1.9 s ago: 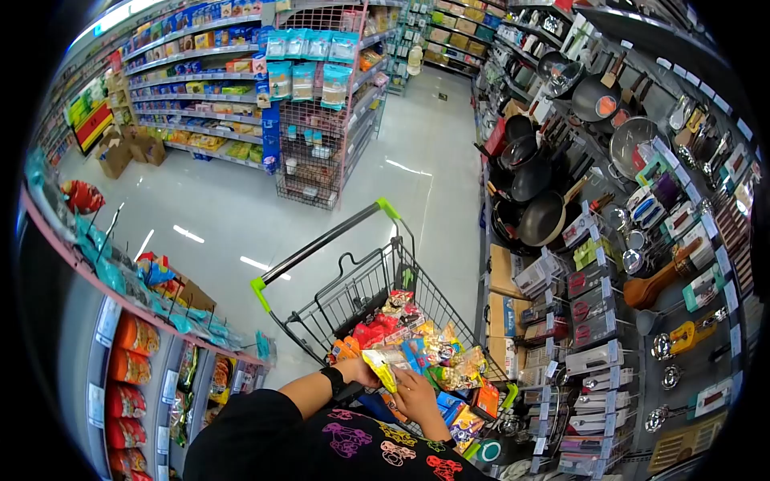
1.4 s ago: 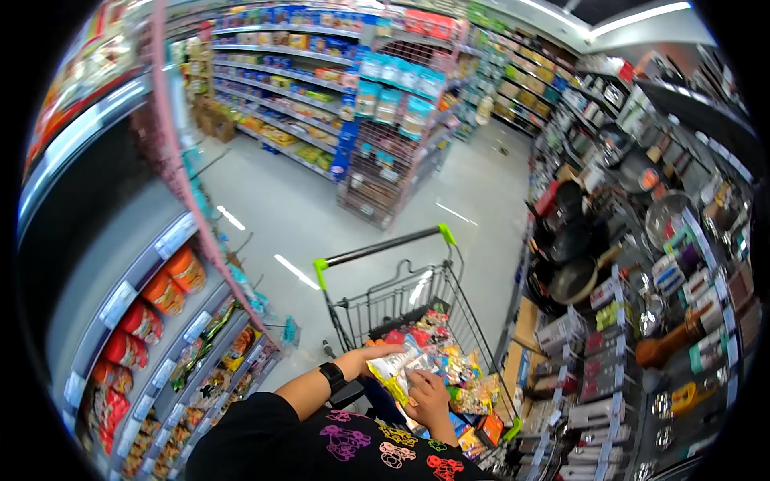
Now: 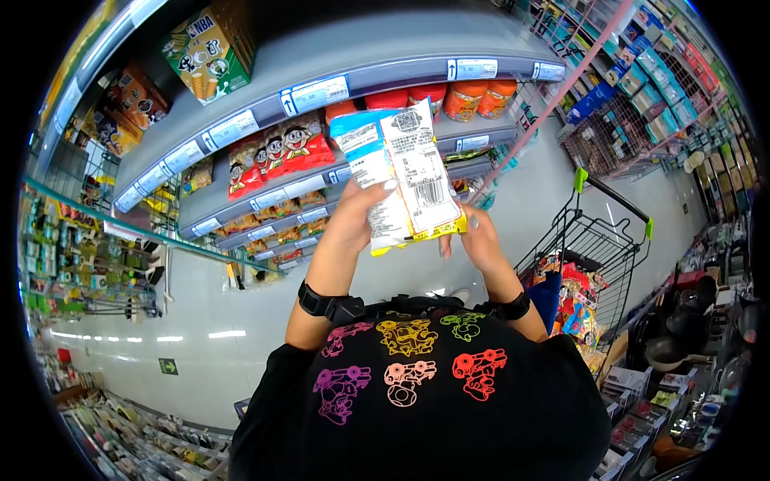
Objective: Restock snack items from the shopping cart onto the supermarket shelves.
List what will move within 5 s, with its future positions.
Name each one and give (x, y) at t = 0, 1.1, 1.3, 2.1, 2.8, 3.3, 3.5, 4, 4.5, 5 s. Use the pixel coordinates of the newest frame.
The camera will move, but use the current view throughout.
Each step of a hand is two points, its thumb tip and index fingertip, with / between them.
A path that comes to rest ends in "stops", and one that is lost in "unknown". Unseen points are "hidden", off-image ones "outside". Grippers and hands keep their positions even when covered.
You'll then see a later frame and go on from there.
blue and yellow snack bag: (398, 176) (356, 190) (327, 211) (346, 213) (354, 185) (264, 172) (237, 168) (226, 170) (218, 183) (211, 195)
left hand: (388, 189)/(393, 159) (352, 204)/(373, 176) (325, 212)/(372, 195) (308, 227)/(360, 213) (351, 205)/(345, 196) (252, 184)/(260, 186) (221, 165)/(224, 172) (209, 173)/(201, 169) (211, 181)/(197, 177) (193, 198)/(183, 196)
right hand: (457, 219)/(434, 211) (465, 214)/(425, 223) (431, 218)/(396, 216) (380, 202)/(384, 180) (377, 208)/(367, 190) (289, 180)/(287, 170) (249, 162)/(250, 161) (230, 148)/(231, 148) (221, 157)/(222, 154) unknown

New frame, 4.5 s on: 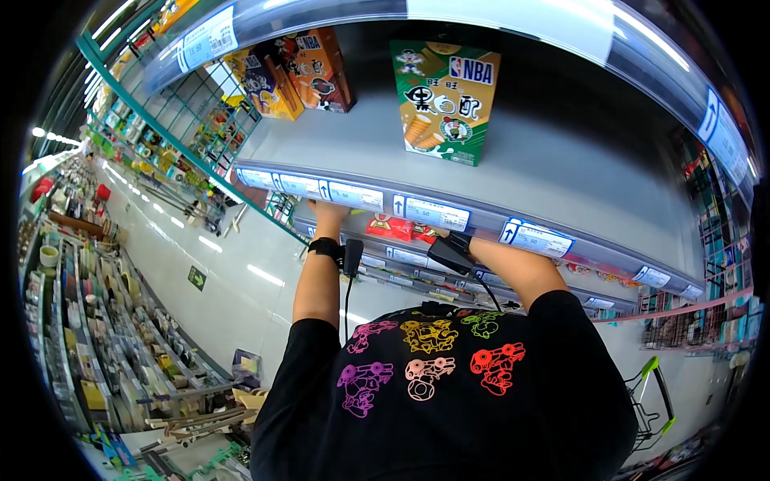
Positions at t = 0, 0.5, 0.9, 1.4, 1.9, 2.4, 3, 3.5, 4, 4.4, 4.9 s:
blue and yellow snack bag: (366, 215) (350, 216) (358, 220) hidden hidden hidden (367, 230) (367, 230) hidden hidden hidden
left hand: (352, 193)/(338, 177) (325, 199)/(314, 189) (352, 201)/(345, 187) (372, 205)/(367, 197) (377, 208)/(373, 198) (381, 208)/(378, 188) (444, 249)/(448, 228) (566, 405)/(582, 400) (552, 448)/(557, 451) (575, 434)/(575, 435) (578, 469)/(566, 472)

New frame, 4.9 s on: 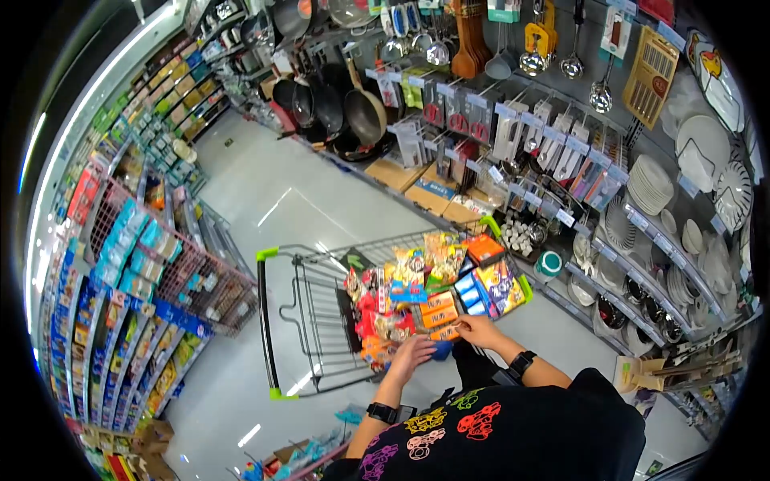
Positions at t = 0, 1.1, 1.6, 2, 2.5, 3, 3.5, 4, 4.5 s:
green and yellow snack bag: (444, 261) (441, 250) (442, 262) (442, 276) (445, 302) (453, 381) (499, 391) (510, 358) (520, 357)
left hand: (414, 337)/(427, 335) (428, 265)/(447, 279) (431, 264)/(452, 276) (437, 273)/(447, 277) (431, 304)/(439, 307) (436, 392)/(445, 380) (476, 396)/(486, 379) (486, 366)/(488, 347) (512, 360)/(504, 347)
right hand: (458, 330)/(457, 325) (458, 249)/(453, 239) (461, 253)/(457, 252) (460, 274)/(455, 272) (463, 308)/(460, 308) (495, 402)/(498, 399) (541, 412)/(540, 411) (551, 363)/(542, 334) (552, 358)/(527, 334)

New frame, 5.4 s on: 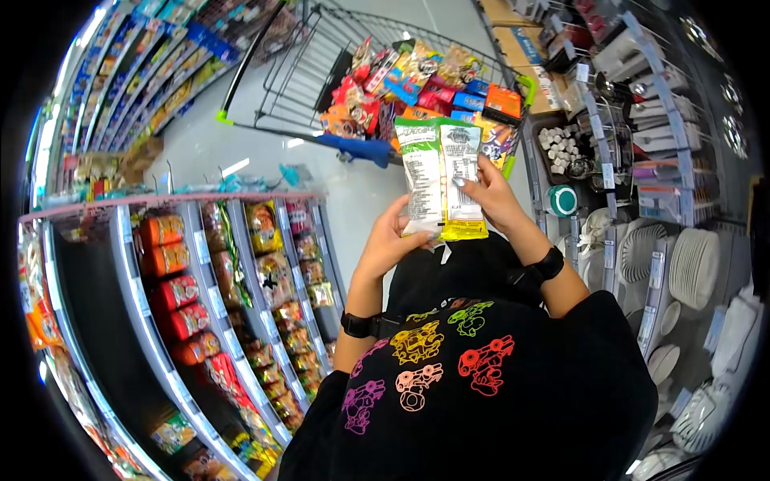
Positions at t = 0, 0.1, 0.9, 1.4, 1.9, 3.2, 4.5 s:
green and yellow snack bag: (442, 178) (430, 178) (327, 250) (259, 372) (247, 396) (242, 417) (257, 433)
left hand: (430, 235)/(420, 195) (422, 232)/(412, 197) (358, 290)/(340, 270) (251, 387)/(251, 364) (248, 400)/(248, 400) (240, 424)/(243, 422) (258, 443)/(259, 453)
right hand: (456, 181)/(456, 154) (445, 177)/(443, 153) (331, 245)/(322, 229) (246, 377)/(232, 366) (242, 381)/(247, 378) (229, 414)/(231, 412) (251, 430)/(244, 426)

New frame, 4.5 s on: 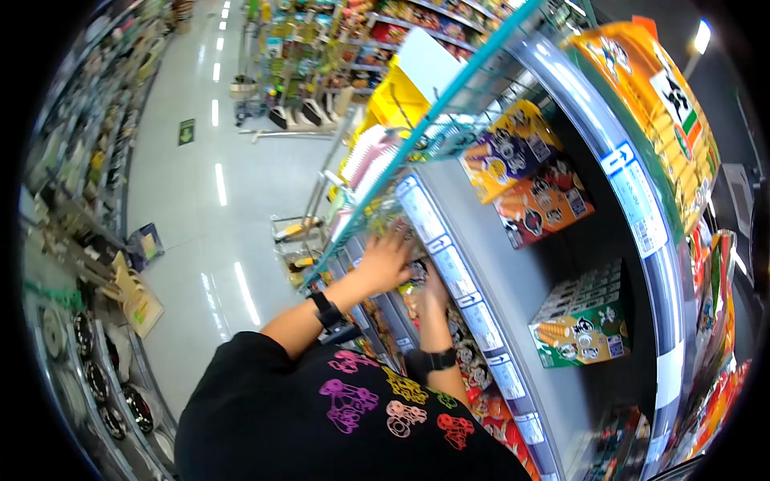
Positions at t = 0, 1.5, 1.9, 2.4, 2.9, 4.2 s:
left hand: (411, 271)/(411, 237) (370, 411)/(365, 409) (371, 439)/(364, 435) outside outside outside
right hand: (427, 260)/(439, 253) (364, 459)/(362, 458) outside outside outside outside

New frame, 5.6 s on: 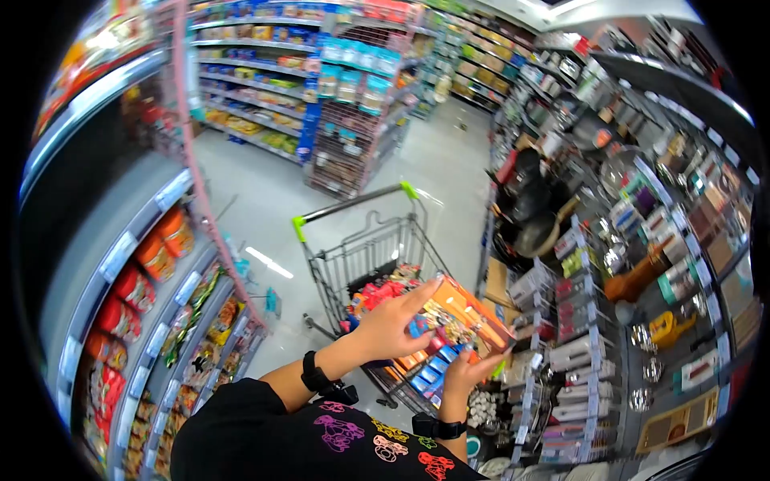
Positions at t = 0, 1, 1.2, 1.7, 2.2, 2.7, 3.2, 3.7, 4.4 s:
orange NBA wafer roll box: (464, 320) (96, 393) (96, 415) (111, 433) (117, 440) (125, 446) (171, 388) (263, 356) (281, 353)
right hand: (468, 344)/(510, 338) (137, 377)/(124, 348) (128, 395)/(113, 368) (104, 421)/(85, 396) (107, 446)/(90, 428) (124, 453)/(106, 445) (169, 394)/(151, 384) (273, 354)/(263, 344) (379, 359)/(386, 357)

